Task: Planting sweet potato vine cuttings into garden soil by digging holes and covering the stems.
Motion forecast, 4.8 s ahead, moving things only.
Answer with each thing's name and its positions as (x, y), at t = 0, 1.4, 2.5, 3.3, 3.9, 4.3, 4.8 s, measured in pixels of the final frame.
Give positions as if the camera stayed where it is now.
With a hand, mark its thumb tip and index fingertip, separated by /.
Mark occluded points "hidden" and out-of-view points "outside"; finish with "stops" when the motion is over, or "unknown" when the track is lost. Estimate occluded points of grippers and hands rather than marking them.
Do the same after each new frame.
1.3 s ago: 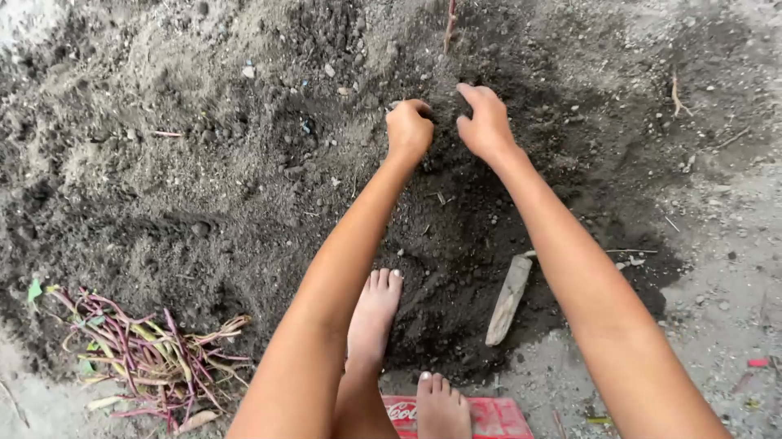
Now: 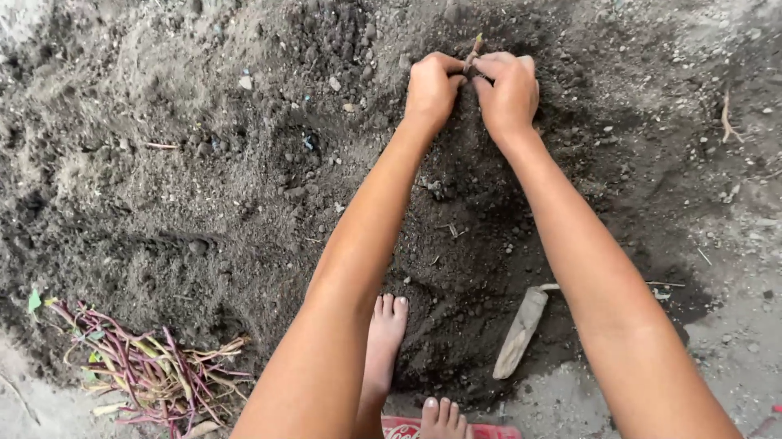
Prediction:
left hand: (459, 79)/(468, 70) (443, 148)/(430, 107) (448, 177)/(456, 166) (424, 237)/(438, 234) (387, 209)/(385, 192) (455, 238)/(433, 198) (452, 260)/(455, 255)
right hand: (476, 78)/(473, 59) (528, 141)/(520, 135) (476, 207)/(465, 182) (480, 239)/(484, 250) (498, 205)/(536, 182) (448, 215)/(474, 192) (477, 224)/(516, 214)

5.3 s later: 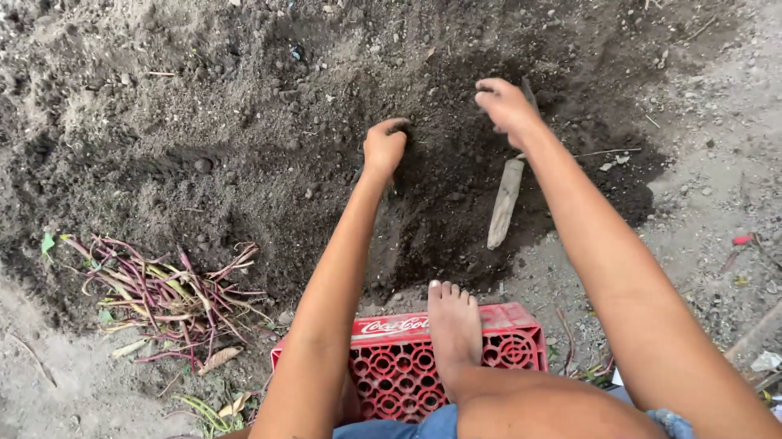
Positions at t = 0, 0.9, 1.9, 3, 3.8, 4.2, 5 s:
left hand: (394, 141)/(411, 123) (416, 175)/(430, 159) (417, 193)/(404, 189) (389, 197)/(381, 174) (418, 158)/(405, 179) (394, 173)/(387, 142) (406, 96)/(401, 59)
right hand: (481, 96)/(476, 86) (480, 145)/(470, 137) (472, 149)/(473, 158) (485, 146)/(472, 129) (456, 137)/(465, 154) (466, 151)/(469, 132) (427, 97)/(410, 60)

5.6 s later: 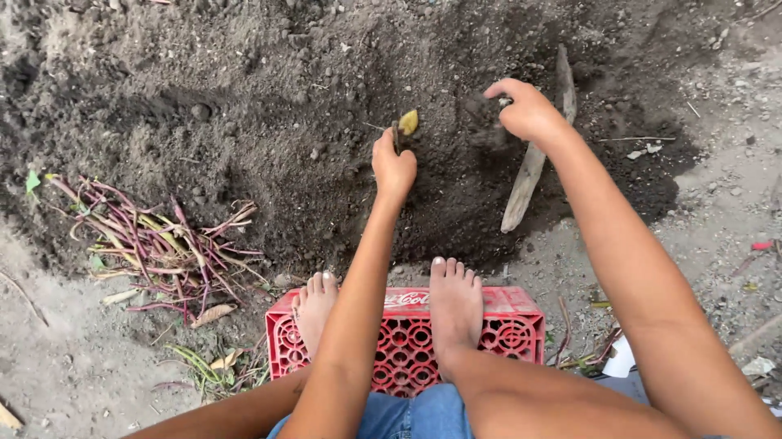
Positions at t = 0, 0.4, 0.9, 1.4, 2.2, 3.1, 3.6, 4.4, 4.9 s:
thick purple sweet potato cuttings: hidden hidden hidden hidden hidden hidden (209, 222) (335, 102) (355, 162)
pale tan vine stem: hidden hidden hidden hidden hidden (237, 210) (230, 176) (258, 130) (261, 126)
small dirt-covered twig: hidden hidden (449, 114) (418, 133) (381, 161) (302, 158) stops
left hand: (404, 154)/(395, 131) (432, 143)/(430, 111) (446, 125)/(446, 104) (422, 137)/(415, 130) (335, 162)/(337, 156) (235, 220)/(229, 212) (247, 196)/(235, 192) (308, 147)/(316, 143) (301, 133)/(314, 134)
right hand: (513, 123)/(486, 97) (468, 133)/(475, 118) (447, 133)/(445, 138) (435, 157)/(423, 144) (388, 154)/(393, 157) (334, 202)/(332, 187) (306, 207)/(299, 181) (319, 121)/(314, 118) (308, 163)/(302, 162)

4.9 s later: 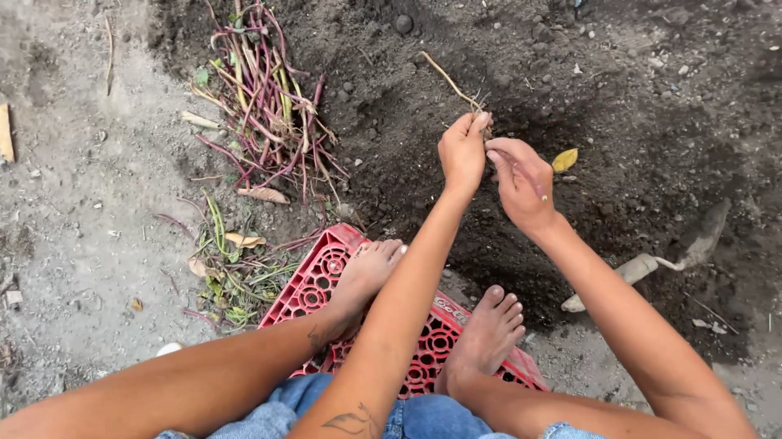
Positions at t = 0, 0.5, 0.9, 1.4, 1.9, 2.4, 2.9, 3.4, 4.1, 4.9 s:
thick purple sweet potato cuttings: (519, 173) (618, 154) (614, 166) (450, 100) (385, 106) (334, 139) (427, 103) (455, 122) (583, 107) (610, 144)
pale tan vine stem: (450, 80) (474, 103) (471, 109) (418, 84) (338, 107) (341, 96) (344, 84) stops
thin bent purple stem: hidden (422, 44) (413, 63) (388, 94) (397, 97) (373, 127) stops
left hand: (484, 114)/(490, 122) (437, 64)/(449, 51) (445, 99)/(452, 98) (411, 125)/(411, 118) (333, 148)/(326, 135) (341, 164)/(328, 150) (323, 151)/(293, 125) (346, 136)/(342, 135) (574, 150)/(576, 134) (634, 190)/(643, 173)
right hand: (495, 148)/(488, 143) (574, 162)/(565, 162) (578, 185)/(564, 192) (431, 147)/(430, 145) (404, 138)/(402, 135) (358, 182)/(338, 156) (429, 139)/(414, 130) (457, 144)/(450, 146) (585, 156)/(584, 122) (627, 204)/(618, 189)

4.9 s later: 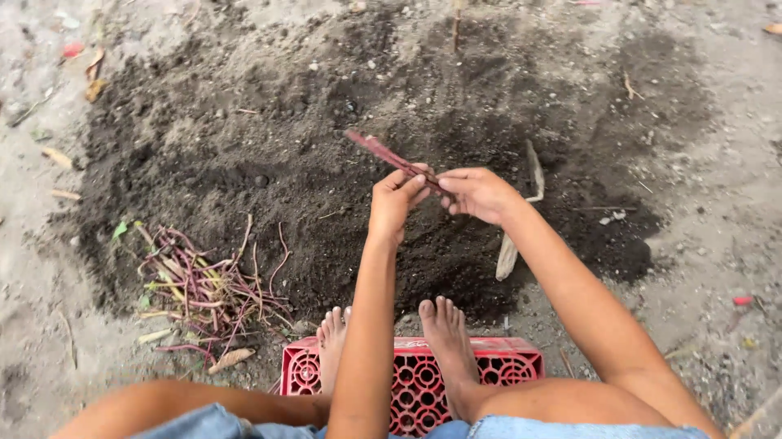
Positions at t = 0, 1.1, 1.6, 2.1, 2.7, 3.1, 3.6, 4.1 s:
thick purple sweet potato cuttings: (397, 162) (420, 135) (371, 150) (379, 179) (414, 146) (431, 118) (429, 111) (440, 122)
left hand: (425, 175)/(425, 163) (451, 155)/(449, 144) (400, 162)/(401, 150) (403, 191)/(408, 184) (433, 155)/(435, 149) (449, 129)/(453, 125) (446, 122)/(448, 116) (456, 135)/(458, 127)
right hand: (441, 185)/(435, 181) (462, 156)/(471, 160) (465, 87)/(462, 93) (476, 73)/(473, 63) (439, 127)/(446, 117) (436, 121)/(448, 103) (432, 124)/(449, 115) (432, 123)/(449, 116)

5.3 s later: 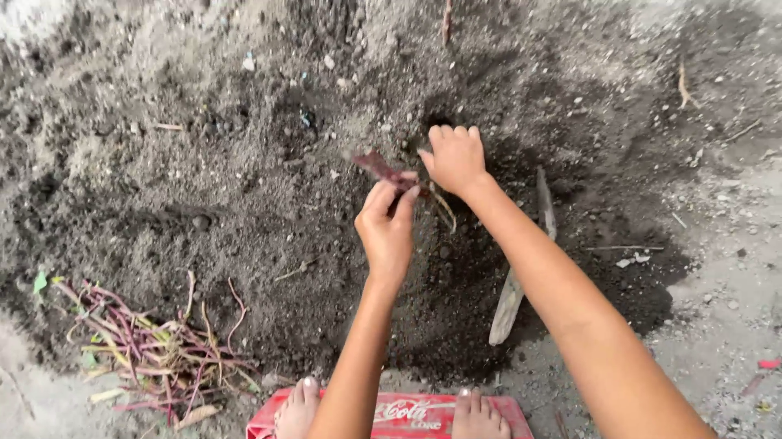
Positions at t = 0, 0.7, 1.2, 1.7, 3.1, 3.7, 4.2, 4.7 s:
thick purple sweet potato cuttings: (389, 174) (387, 159) (414, 127) (436, 118) (436, 114) (435, 113) stops
left hand: (411, 185)/(414, 176) (409, 175)/(409, 164) (430, 137)/(430, 132) (440, 134)/(442, 129) (446, 130)/(449, 121) (445, 131)/(446, 122) (442, 131)/(445, 122) (438, 134)/(445, 121)
right hand: (419, 153)/(437, 144) (457, 164)/(451, 161) (457, 171)/(445, 158) (468, 202)/(445, 164) (485, 106)/(480, 89) (448, 192)/(470, 154) (475, 112)/(506, 121) (478, 98)/(466, 84)

